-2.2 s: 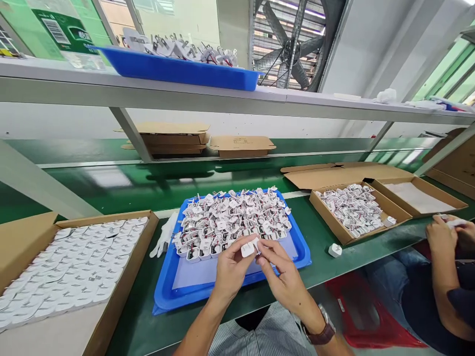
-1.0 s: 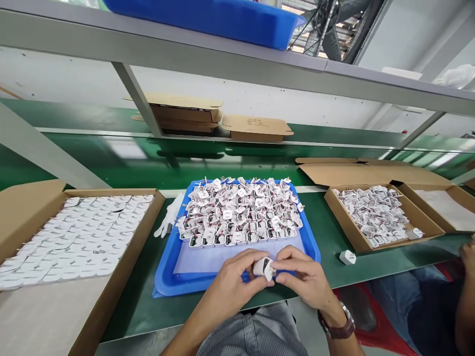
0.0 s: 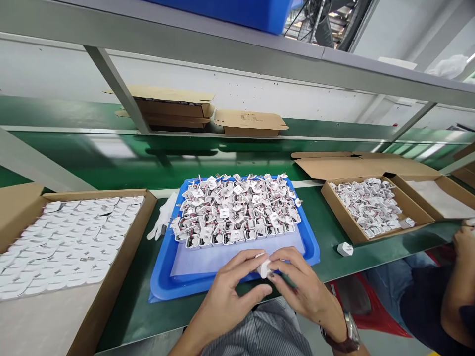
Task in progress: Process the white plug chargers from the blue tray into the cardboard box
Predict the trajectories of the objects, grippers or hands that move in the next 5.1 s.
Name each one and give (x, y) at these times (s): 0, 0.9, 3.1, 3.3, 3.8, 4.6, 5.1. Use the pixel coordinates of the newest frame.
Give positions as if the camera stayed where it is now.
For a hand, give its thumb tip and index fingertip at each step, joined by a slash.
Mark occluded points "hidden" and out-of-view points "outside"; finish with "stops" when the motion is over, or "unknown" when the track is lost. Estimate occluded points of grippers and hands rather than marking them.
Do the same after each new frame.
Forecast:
white plug charger: (265, 267) (263, 264) hidden hidden hidden outside outside
white plug charger: (289, 226) (289, 226) (289, 226) (289, 226) (291, 225) (247, 260) (251, 257)
left hand: (266, 280)/(272, 260) (264, 279)/(266, 253) (196, 269)/(209, 272) (240, 274)/(252, 272) (261, 272)/(271, 270) (257, 259)/(259, 252) (259, 260)/(264, 250)
right hand: (275, 279)/(264, 271) (272, 259)/(267, 244) (297, 234)/(295, 227) (291, 232)/(291, 225) (292, 232)/(292, 221) (261, 277)/(254, 248) (262, 272)/(255, 246)

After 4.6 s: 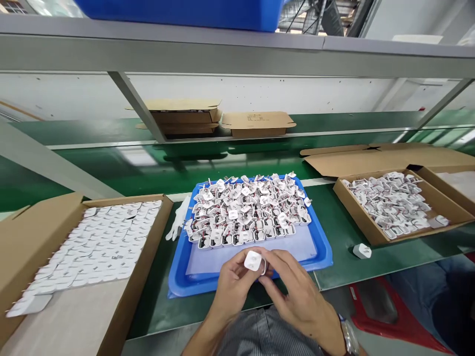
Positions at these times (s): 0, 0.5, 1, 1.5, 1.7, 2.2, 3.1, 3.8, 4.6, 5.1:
white plug charger: (254, 261) (258, 258) (264, 266) (262, 270) (260, 273) (262, 273) (263, 274) (265, 270) (262, 273) (255, 268)
left hand: (264, 260)/(266, 254) (266, 262)/(271, 251) (269, 272)/(273, 251) (270, 281)/(266, 260) (268, 283)/(265, 260) (260, 283)/(264, 263) (260, 283)/(263, 267) (260, 277)/(266, 260) (259, 278)/(263, 269) (251, 268)/(256, 256)
right hand: (268, 278)/(259, 249) (269, 274)/(261, 247) (272, 274)/(264, 262) (279, 273)/(270, 268) (276, 278)/(266, 273) (271, 279)/(264, 260) (270, 275)/(264, 259) (271, 275)/(267, 254) (267, 276)/(264, 255) (271, 279)/(266, 258)

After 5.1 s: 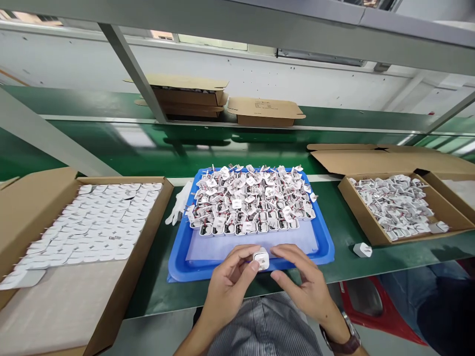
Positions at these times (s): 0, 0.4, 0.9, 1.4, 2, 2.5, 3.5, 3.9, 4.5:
left hand: (257, 260)/(261, 248) (261, 265)/(265, 253) (261, 265)/(264, 262) (261, 267)/(263, 260) (261, 273)/(262, 253) (257, 273)/(263, 260) (259, 270)/(267, 259) (264, 270)/(271, 259) (259, 267)/(261, 246)
right hand: (275, 272)/(272, 251) (273, 270)/(270, 258) (271, 268)/(269, 259) (272, 274)/(267, 266) (275, 271)/(266, 263) (271, 274)/(266, 248) (270, 274)/(266, 244) (271, 269)/(267, 242) (273, 271)/(270, 249)

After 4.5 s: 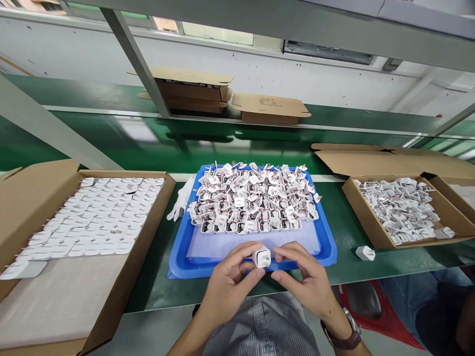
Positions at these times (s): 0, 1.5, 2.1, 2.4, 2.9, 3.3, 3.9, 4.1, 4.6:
white plug charger: (262, 257) (262, 274) (262, 266) (263, 264) (261, 259) (260, 256) stops
left hand: (261, 268)/(263, 246) (262, 268)/(269, 262) (260, 273)/(267, 255) (258, 273)/(266, 258) (257, 264)/(264, 253) (256, 261)/(264, 248) stops
right hand: (275, 272)/(273, 249) (275, 285)/(268, 279) (272, 283)/(264, 266) (268, 271)/(262, 250) (266, 267)/(261, 241) (268, 265)/(263, 239) (265, 262)/(260, 241) stops

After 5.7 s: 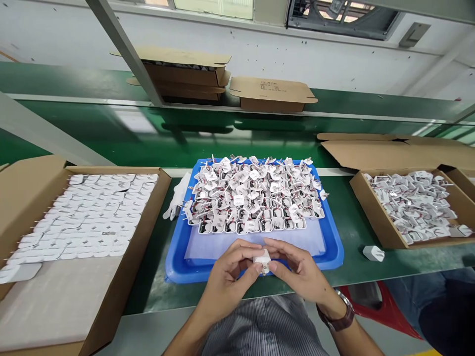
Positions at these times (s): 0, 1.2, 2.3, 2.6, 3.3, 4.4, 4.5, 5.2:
white plug charger: (262, 259) (264, 266) (262, 260) (263, 264) (267, 271) (264, 266) stops
left hand: (260, 262)/(267, 254) (261, 270)/(269, 260) (260, 265)/(271, 261) (260, 261)/(270, 255) (268, 281)/(272, 259) (261, 275)/(269, 256) (258, 274)/(268, 255) (263, 271)/(270, 265)
right hand: (270, 266)/(262, 241) (269, 268)/(260, 257) (266, 264)/(261, 245) (267, 263)/(261, 240) (280, 269)/(276, 262) (283, 256)/(280, 252) (281, 259)/(275, 254) (279, 267)/(281, 273)

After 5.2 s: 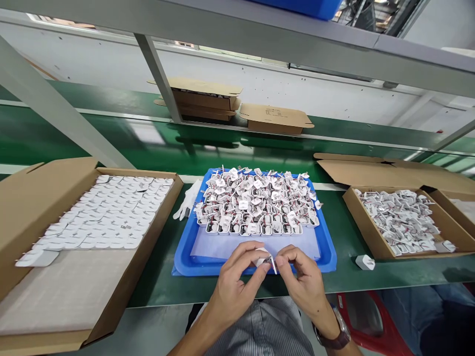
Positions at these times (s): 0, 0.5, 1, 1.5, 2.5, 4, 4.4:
left hand: (263, 263)/(270, 258) (262, 265)/(277, 260) (261, 261)/(267, 256) (264, 264)/(268, 255) (260, 265)/(262, 253) (259, 262)/(265, 254) (259, 263)/(266, 256)
right hand: (278, 260)/(279, 266) (274, 276)/(271, 269) (277, 276)/(274, 264) (278, 276)/(269, 270) (274, 278)/(266, 269) (268, 266)/(263, 242) (267, 263)/(262, 244)

